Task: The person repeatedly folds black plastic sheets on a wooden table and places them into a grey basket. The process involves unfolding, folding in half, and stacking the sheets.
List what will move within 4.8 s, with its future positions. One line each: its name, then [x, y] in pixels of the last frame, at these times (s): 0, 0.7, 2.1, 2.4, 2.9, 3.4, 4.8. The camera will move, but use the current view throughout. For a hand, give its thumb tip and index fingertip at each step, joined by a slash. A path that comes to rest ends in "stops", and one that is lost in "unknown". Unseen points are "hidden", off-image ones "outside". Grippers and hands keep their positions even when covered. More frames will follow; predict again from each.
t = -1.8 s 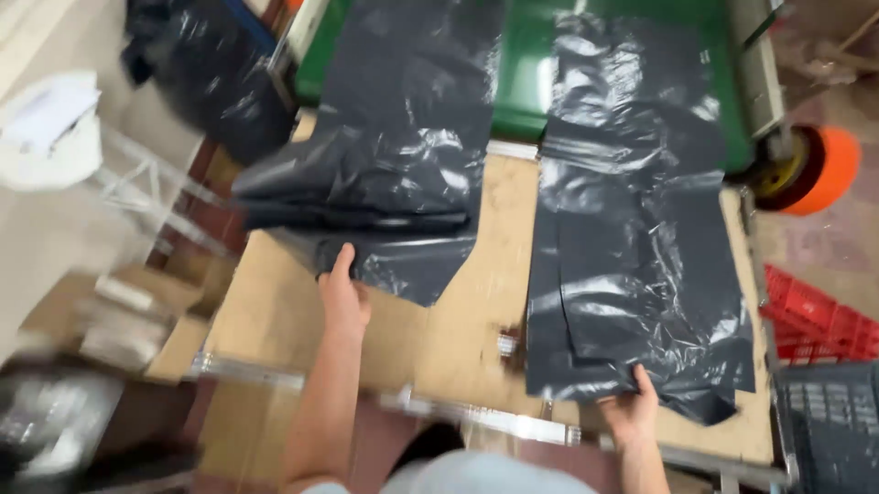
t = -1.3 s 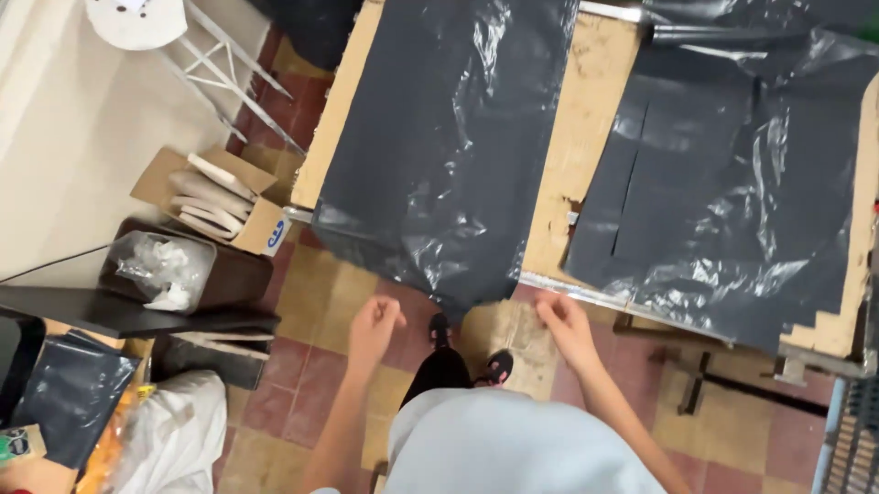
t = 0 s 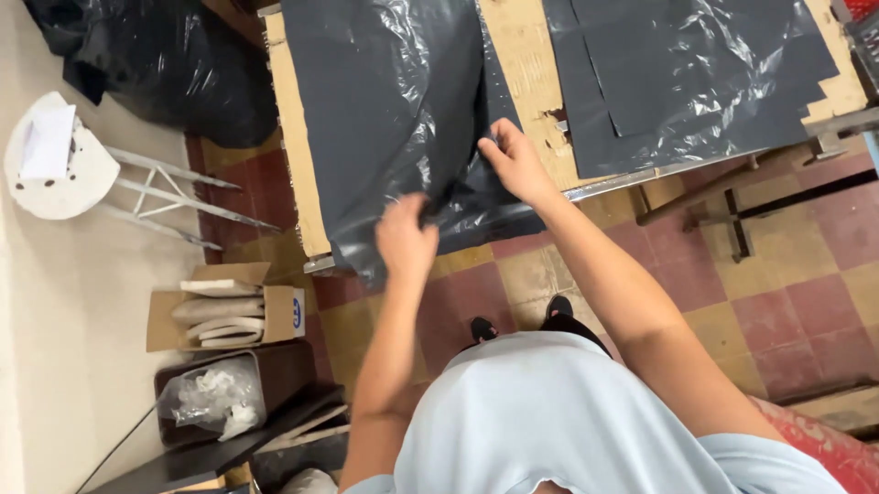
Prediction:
black plastic sheet: [398, 123] [410, 121] [413, 138] [415, 130] [417, 140] [409, 88] [394, 77]
left hand: [431, 220]/[422, 195] [469, 185]/[455, 183] [501, 269]/[502, 253] [333, 252]/[339, 261] [368, 266]/[366, 276] [228, 166]/[271, 161] [291, 63]/[334, 74]
right hand: [484, 142]/[491, 141] [532, 220]/[532, 213] [441, 301]/[439, 296] [567, 222]/[571, 223] [543, 231]/[551, 225] outside/[584, 28] [478, 64]/[472, 54]

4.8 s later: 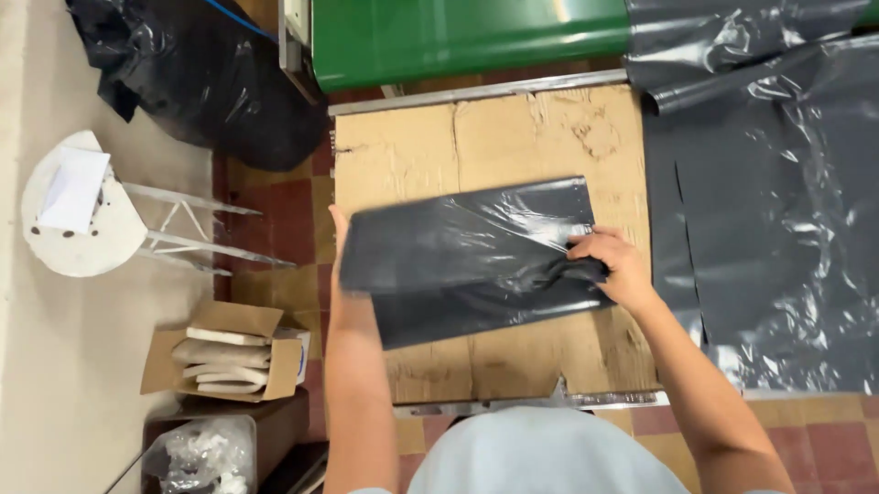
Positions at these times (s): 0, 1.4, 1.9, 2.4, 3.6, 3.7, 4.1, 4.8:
black plastic sheet: [474, 261] [492, 315] [481, 306] [484, 315] stops
black plastic sheet: [769, 206] [769, 206] [798, 248] [812, 233] [783, 210] [784, 213] [804, 212] outside
left hand: [356, 204]/[398, 210] [433, 294]/[458, 325] [448, 300]/[431, 284] [669, 321]/[652, 308] [690, 331]/[677, 334] [698, 337]/[685, 341] [663, 355]/[679, 320] outside
right hand: [571, 264]/[568, 256] [519, 385]/[506, 376] [669, 361]/[676, 337] [753, 325]/[754, 331] [858, 291]/outside [866, 293]/outside outside outside

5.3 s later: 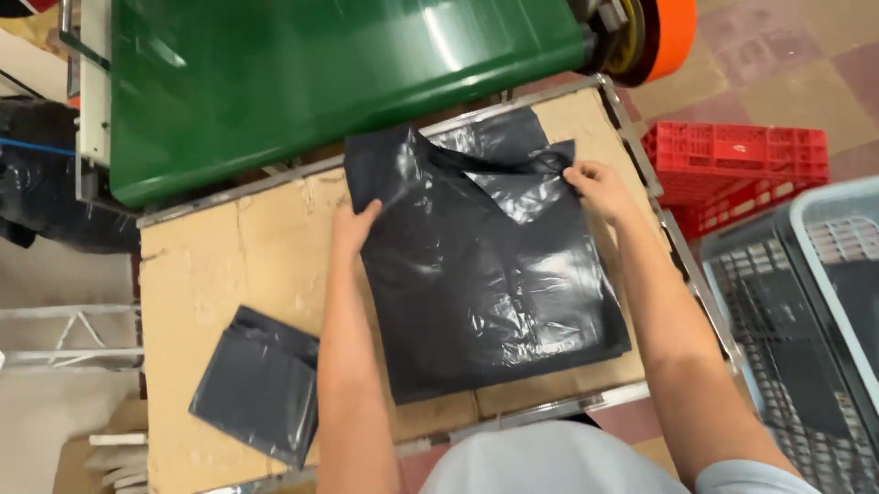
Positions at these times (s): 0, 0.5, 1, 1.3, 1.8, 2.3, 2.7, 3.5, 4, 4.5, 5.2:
black plastic sheet: [258, 387] [258, 387] [258, 387] [258, 387] [258, 387] [258, 387] [258, 387] [258, 387] [258, 387] [283, 365] [249, 380]
black plastic sheet: [488, 268] [483, 230] [482, 240] [474, 291] [491, 306] [493, 306] [507, 306] [575, 310] [527, 320] [487, 379] [277, 352]
left hand: [384, 202]/[371, 198] [445, 205]/[427, 181] [458, 214]/[463, 208] [348, 247]/[400, 243] [402, 377]/[403, 340] [405, 386]/[403, 370] [441, 400]/[436, 405] [528, 279]/[505, 264] [427, 390]/[408, 368] [223, 361]/[215, 358] [184, 368]/[199, 374]
right hand: [566, 175]/[570, 176] [527, 171]/[557, 143] [515, 159]/[526, 153] [565, 274]/[569, 268] [603, 306]/[585, 288] [605, 334]/[596, 323] [507, 390]/[495, 357] [607, 342]/[590, 346] [570, 315]/[572, 288] [491, 385]/[507, 377] [308, 362]/[318, 349]

